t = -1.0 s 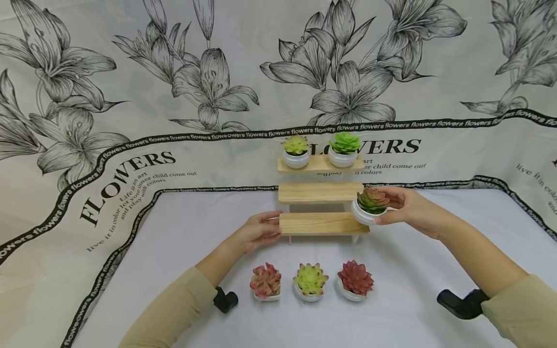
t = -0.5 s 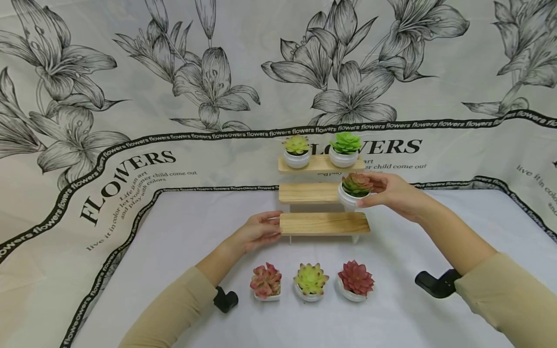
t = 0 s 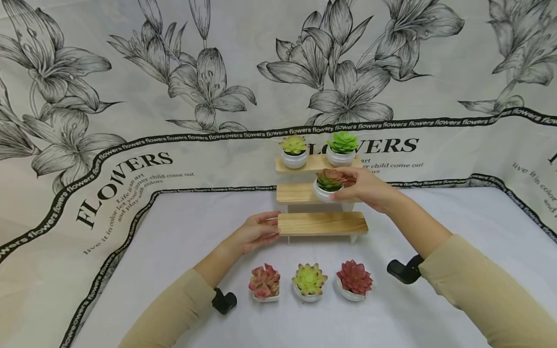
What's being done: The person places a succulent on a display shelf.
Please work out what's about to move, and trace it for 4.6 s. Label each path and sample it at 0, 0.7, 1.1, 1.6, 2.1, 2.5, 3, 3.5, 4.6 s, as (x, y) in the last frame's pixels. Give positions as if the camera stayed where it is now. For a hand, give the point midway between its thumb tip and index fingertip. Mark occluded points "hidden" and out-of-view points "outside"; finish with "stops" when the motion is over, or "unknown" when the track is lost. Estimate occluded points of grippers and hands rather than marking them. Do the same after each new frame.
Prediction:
green and brown succulent in round white pot: (328, 185) (308, 184) (303, 185) stops
right hand: (337, 184) (317, 183) (313, 184) (308, 185) (310, 185) (318, 184) (339, 188) (354, 200) (375, 244)

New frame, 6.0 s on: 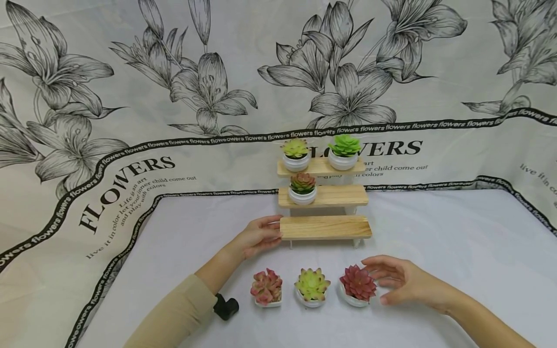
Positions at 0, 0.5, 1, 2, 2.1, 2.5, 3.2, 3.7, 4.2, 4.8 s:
dark red succulent in round white pot: (357, 285) (357, 285) (357, 285) (357, 283) (358, 280) (362, 266) (371, 241) (367, 206) (359, 192) (350, 186)
right hand: (379, 277) (370, 283) (366, 285) (366, 283) (367, 281) (371, 264) (380, 238) (376, 205) (367, 190) (360, 185)

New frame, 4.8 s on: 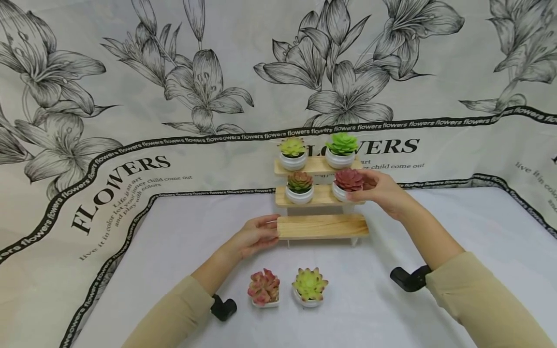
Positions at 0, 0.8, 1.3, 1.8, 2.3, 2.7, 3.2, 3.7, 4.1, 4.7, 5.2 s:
right hand: (357, 184) (371, 182) (384, 195) (368, 232) (339, 266) (326, 274) (315, 286) stops

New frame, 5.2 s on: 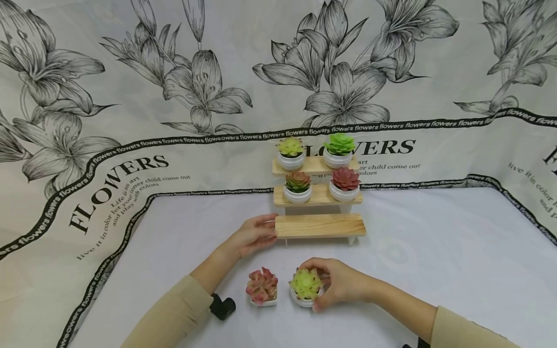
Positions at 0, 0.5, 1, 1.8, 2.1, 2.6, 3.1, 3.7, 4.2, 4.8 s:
yellow-green succulent in round white pot: (305, 287) (307, 279) (308, 264) (306, 230) (303, 225) (302, 221) stops
right hand: (313, 287) (313, 279) (315, 264) (314, 229) (312, 223) (311, 221) (309, 219) (313, 218) (327, 219) (334, 232)

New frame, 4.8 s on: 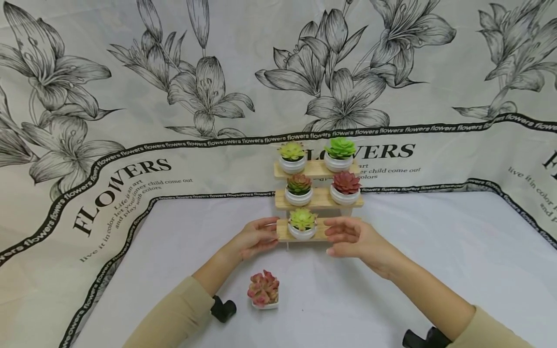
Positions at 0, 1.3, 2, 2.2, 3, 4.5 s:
pink succulent in square white pot: (264, 289) (264, 289) (264, 289) (264, 290) (266, 288) (292, 275)
right hand: (335, 235) (292, 276) (278, 288) (276, 291) (276, 290) (301, 276)

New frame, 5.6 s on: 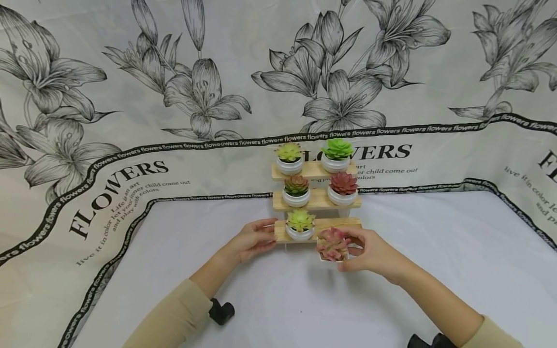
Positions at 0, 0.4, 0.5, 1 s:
pink succulent in square white pot: (332, 247) (342, 233) (343, 230) (343, 223)
right hand: (342, 247) (352, 231) (352, 229) (355, 222)

